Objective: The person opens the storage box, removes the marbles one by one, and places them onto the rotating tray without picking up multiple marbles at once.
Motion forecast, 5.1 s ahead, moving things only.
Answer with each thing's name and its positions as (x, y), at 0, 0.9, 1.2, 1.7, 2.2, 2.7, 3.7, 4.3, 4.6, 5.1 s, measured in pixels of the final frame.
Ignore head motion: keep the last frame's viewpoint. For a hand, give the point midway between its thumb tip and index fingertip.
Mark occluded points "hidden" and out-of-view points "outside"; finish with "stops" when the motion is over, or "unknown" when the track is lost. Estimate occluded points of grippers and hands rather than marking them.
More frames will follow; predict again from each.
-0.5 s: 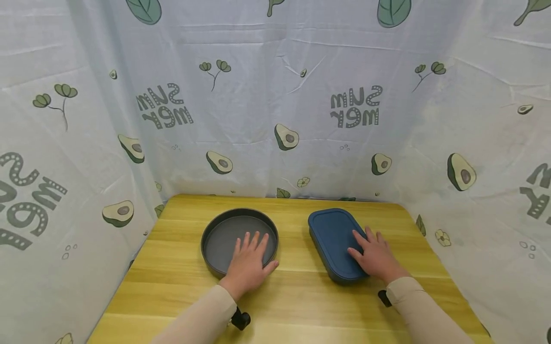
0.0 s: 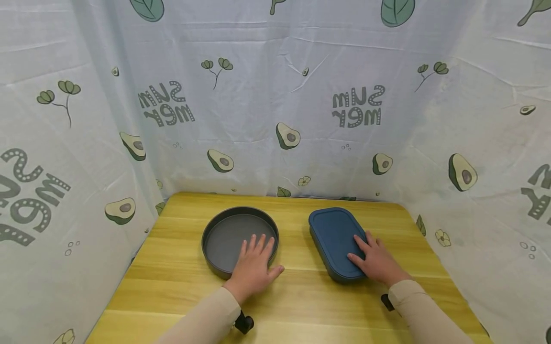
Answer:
blue storage box lid: (341, 242) (338, 241) (335, 240) (330, 240) (328, 239) (328, 239) (330, 239) (331, 239) (331, 239) hidden
blue rectangular storage box: (339, 247) (336, 246) (334, 246) stops
left hand: (288, 254) (310, 267) (320, 271) (325, 272) (324, 265) stops
right hand: (363, 248) (358, 248) (355, 248) (351, 247) (347, 247) (342, 252) (344, 267) stops

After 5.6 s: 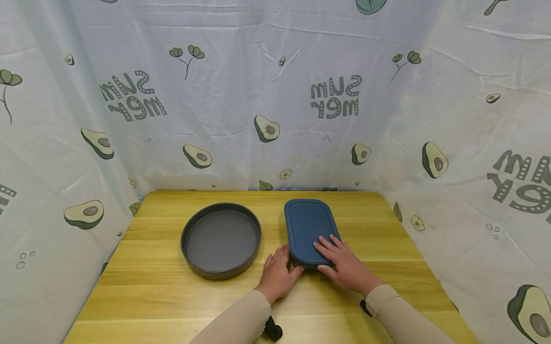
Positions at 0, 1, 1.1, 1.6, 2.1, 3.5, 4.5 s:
blue storage box lid: hidden (316, 222) (317, 221) (319, 219) (322, 219) (335, 214) (341, 223)

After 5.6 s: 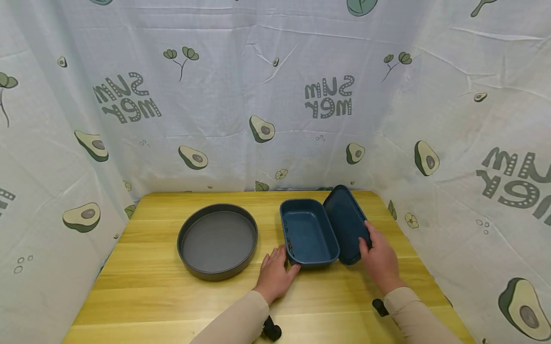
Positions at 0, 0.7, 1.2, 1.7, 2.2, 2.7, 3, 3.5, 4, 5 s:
blue storage box lid: (347, 224) (352, 226) (354, 227) (356, 229) (356, 232) (353, 234) stops
left hand: (303, 256) (303, 256) (303, 256) (303, 256) (303, 256) (303, 256) (303, 256) (303, 256) (301, 263) (199, 232)
right hand: (375, 232) (378, 237) (382, 241) (384, 245) (385, 246) (383, 248) (383, 251) (382, 251) (370, 238) (336, 229)

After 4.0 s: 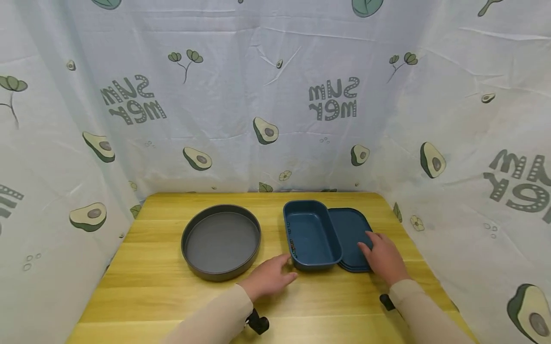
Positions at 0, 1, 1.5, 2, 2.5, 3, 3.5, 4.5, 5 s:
left hand: (304, 265) (202, 232) (197, 241) (195, 241) unknown
right hand: (374, 241) (340, 231) (333, 233) (320, 236) (312, 255) (310, 262) (316, 264) (307, 259) (305, 257)

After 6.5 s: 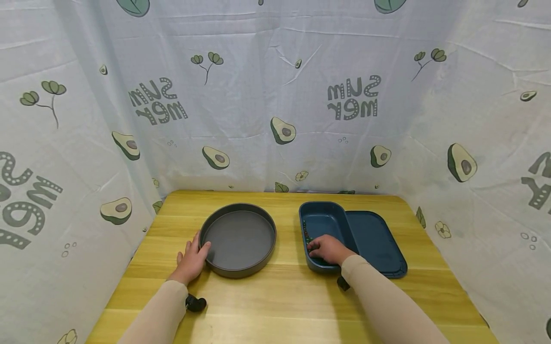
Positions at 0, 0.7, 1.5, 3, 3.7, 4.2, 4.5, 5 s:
right hand: (319, 256) (320, 253) (321, 243) (264, 236) (261, 238) (274, 227) (300, 213) (318, 223)

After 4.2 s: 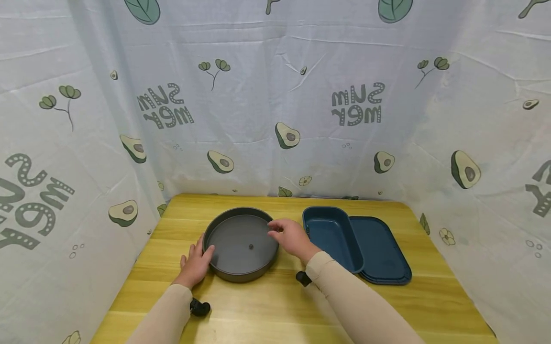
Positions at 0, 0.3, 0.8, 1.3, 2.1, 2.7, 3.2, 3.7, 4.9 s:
right hand: (278, 232) (304, 218) (322, 228) (322, 240) (319, 246) (319, 246) (319, 245) (319, 244) (312, 222)

